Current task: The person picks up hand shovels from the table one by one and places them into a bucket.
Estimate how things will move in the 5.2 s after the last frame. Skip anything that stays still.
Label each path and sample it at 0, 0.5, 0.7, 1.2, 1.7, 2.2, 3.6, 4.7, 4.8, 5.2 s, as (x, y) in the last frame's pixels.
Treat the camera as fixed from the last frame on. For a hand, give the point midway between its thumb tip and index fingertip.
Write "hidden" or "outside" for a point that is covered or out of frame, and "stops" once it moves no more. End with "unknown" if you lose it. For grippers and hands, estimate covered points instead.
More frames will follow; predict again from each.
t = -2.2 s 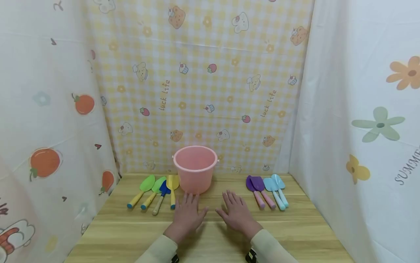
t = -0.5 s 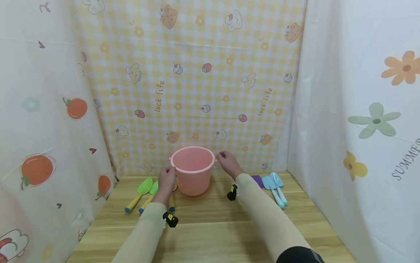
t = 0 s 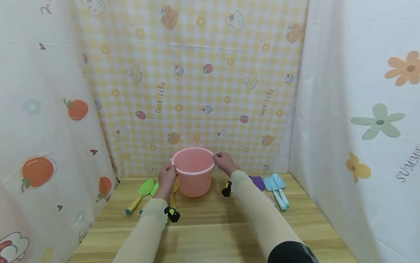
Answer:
pink plastic bucket: (194, 172) (195, 174) (196, 173) (202, 174) (210, 180) (213, 186) (215, 193) stops
left hand: (170, 168) (172, 167) (171, 167) (177, 168) (184, 173) (187, 176) stops
right hand: (210, 157) (211, 158) (213, 158) (221, 161) (229, 169) (234, 177) (237, 183) (254, 185) (255, 186) (255, 191)

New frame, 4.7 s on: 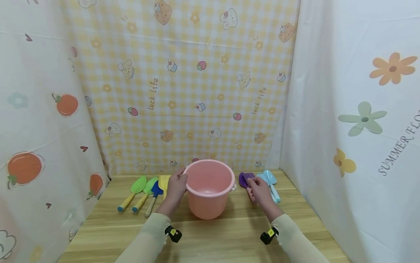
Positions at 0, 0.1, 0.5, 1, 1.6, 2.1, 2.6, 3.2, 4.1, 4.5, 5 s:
right hand: (247, 181) (247, 182) (248, 187) (248, 189) (249, 190) (248, 192) (248, 193) (248, 195) (245, 196) (241, 195) (240, 192)

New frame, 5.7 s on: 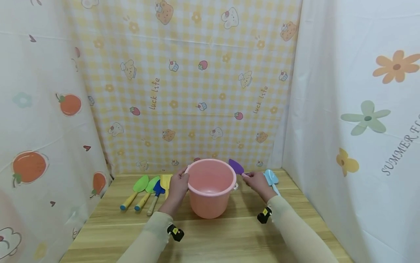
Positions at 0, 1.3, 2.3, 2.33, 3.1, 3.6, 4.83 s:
pointed purple shovel with pink handle: (243, 174) (231, 166) (221, 174) (221, 175) (217, 183) (215, 186) (213, 188)
right hand: (241, 179) (231, 170) (221, 178) (221, 178) (219, 184) (215, 187) (214, 188)

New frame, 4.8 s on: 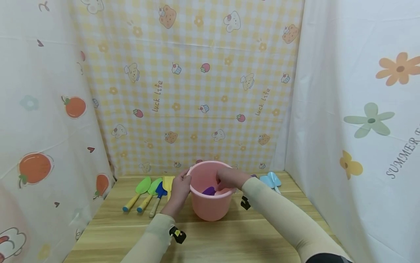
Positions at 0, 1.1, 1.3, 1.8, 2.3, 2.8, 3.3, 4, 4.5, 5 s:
square purple shovel with pink handle: (255, 176) (255, 176) (255, 176) (255, 176) (255, 176) (255, 176) (255, 176) (255, 176) (255, 176) (259, 191)
right hand: (216, 190) (216, 190) (216, 189) (216, 190) (214, 186) (219, 175) (229, 173) (244, 178) (255, 182) (258, 189)

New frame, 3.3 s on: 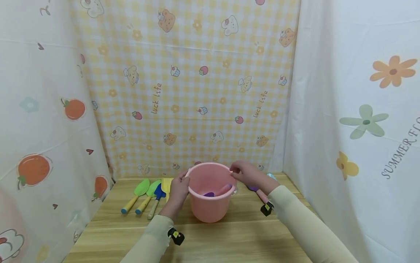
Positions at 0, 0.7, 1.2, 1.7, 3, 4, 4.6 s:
right hand: (228, 174) (242, 179) (253, 183) (256, 190) (257, 196) stops

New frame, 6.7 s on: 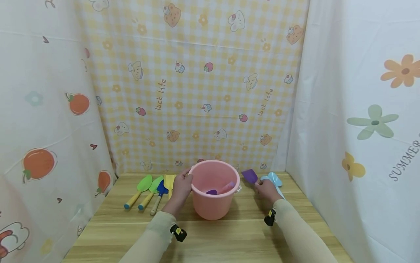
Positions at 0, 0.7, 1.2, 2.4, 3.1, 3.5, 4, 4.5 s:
square purple shovel with pink handle: (255, 183) (252, 176) (250, 174) (245, 168) (238, 169) (235, 171) (231, 173) (228, 173)
right hand: (255, 188) (251, 181) (250, 178) (245, 173) (240, 174) (237, 177) (233, 178) (231, 178)

